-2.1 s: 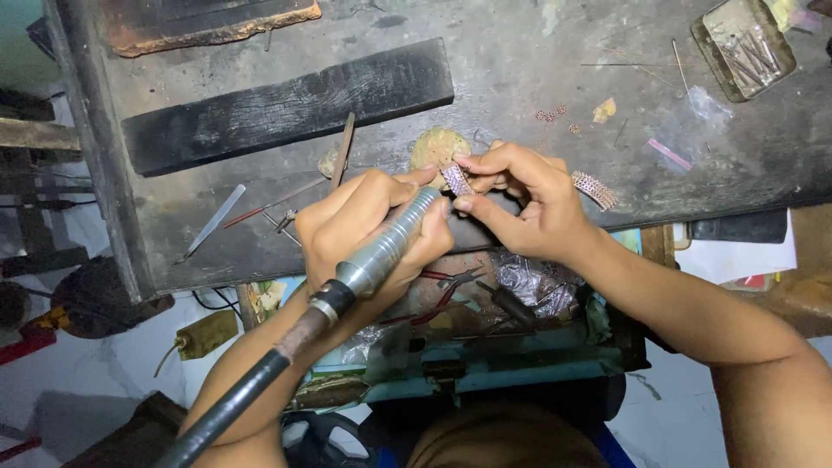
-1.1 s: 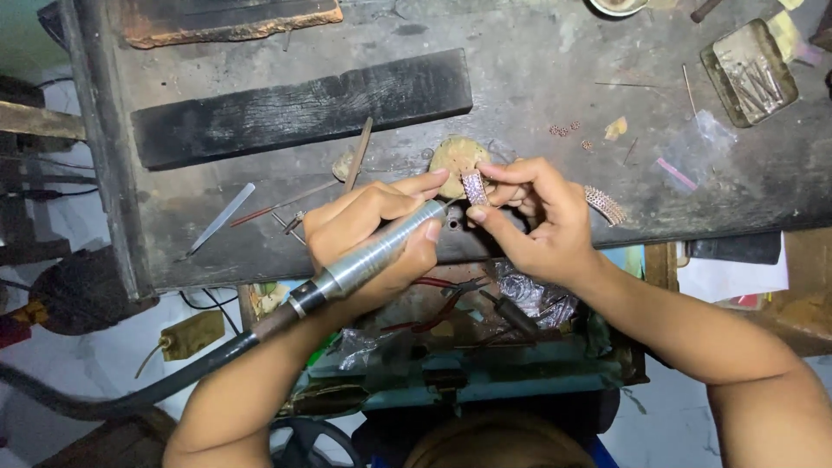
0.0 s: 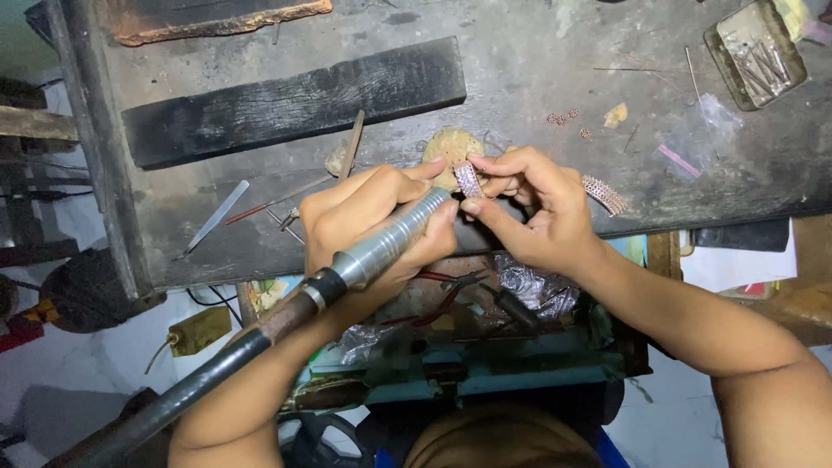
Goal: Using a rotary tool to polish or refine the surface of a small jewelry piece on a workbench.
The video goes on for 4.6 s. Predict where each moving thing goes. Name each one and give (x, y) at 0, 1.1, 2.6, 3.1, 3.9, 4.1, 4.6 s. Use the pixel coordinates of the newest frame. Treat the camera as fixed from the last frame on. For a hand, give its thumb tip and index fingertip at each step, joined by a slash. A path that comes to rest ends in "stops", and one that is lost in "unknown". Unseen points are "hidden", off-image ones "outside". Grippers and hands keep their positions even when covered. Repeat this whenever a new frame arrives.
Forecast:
silver rotary tool handpiece with black flexible shaft: (364, 257) (341, 263) (380, 285) (427, 292) (357, 271) (357, 272) (370, 281)
left hand: (450, 201)/(423, 216) (432, 213)/(417, 217) (444, 213)/(424, 220) (474, 205)/(441, 241) (423, 213)/(418, 223) (427, 217)/(419, 218) (438, 211)/(425, 218)

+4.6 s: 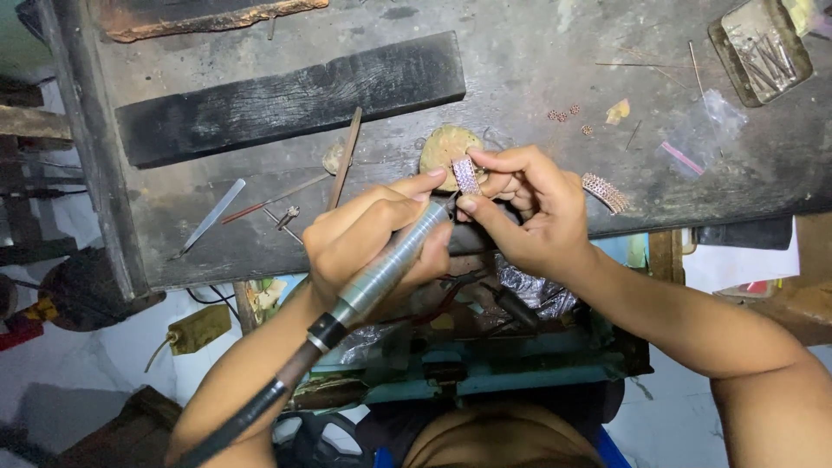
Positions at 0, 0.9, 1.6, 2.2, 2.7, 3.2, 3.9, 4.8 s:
silver rotary tool handpiece with black flexible shaft: (368, 285) (433, 298) (354, 273) (362, 278) (401, 289) (321, 288) (341, 261) (350, 269)
left hand: (438, 213)/(424, 220) (468, 206)/(448, 236) (427, 215)/(421, 222) (436, 222)/(421, 226) (465, 202)/(437, 232) (418, 225)/(407, 222) (423, 205)/(417, 212) (429, 207)/(425, 212)

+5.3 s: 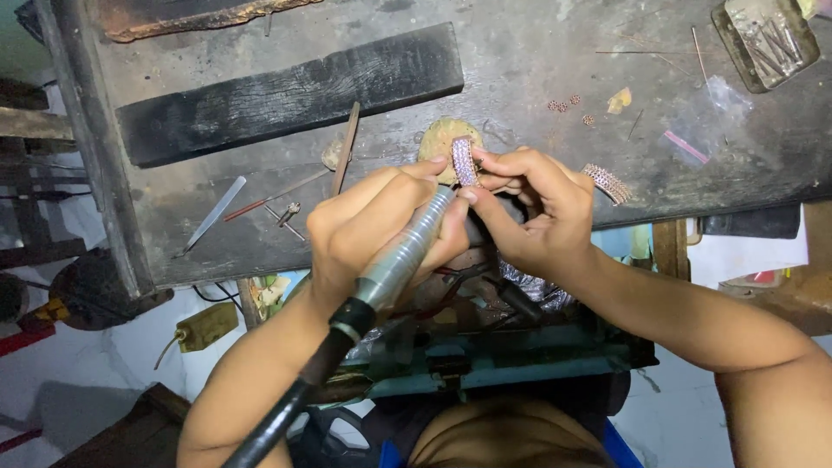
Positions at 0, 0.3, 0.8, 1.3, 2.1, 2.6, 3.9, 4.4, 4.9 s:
silver rotary tool handpiece with black flexible shaft: (387, 270) (350, 263) (332, 242) (347, 253) (385, 257) (337, 255) (351, 262) (407, 283) (340, 262)
left hand: (455, 188)/(433, 216) (443, 202)/(428, 200) (422, 189)/(413, 198) (435, 191)/(422, 198) (462, 193)/(434, 202) (423, 198)/(414, 206) (434, 196)/(428, 203) (462, 195)/(429, 237) (423, 199)/(419, 208)

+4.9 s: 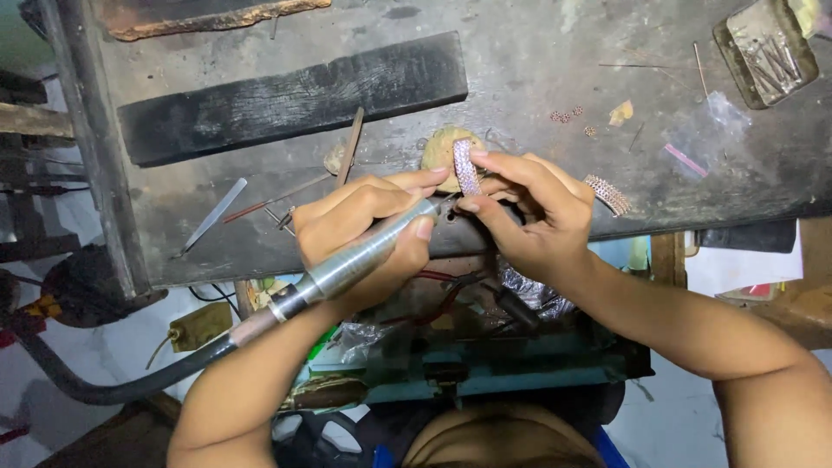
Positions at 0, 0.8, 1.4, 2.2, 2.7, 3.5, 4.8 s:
silver rotary tool handpiece with black flexible shaft: (341, 268) (344, 266) (375, 263) (335, 256) (342, 257) (363, 275) (346, 265)
left hand: (426, 207)/(421, 216) (430, 208)/(424, 208) (459, 204)/(433, 210) (422, 204)/(419, 209) (427, 208)/(422, 211) (442, 210)/(430, 213) (432, 211)/(424, 215)

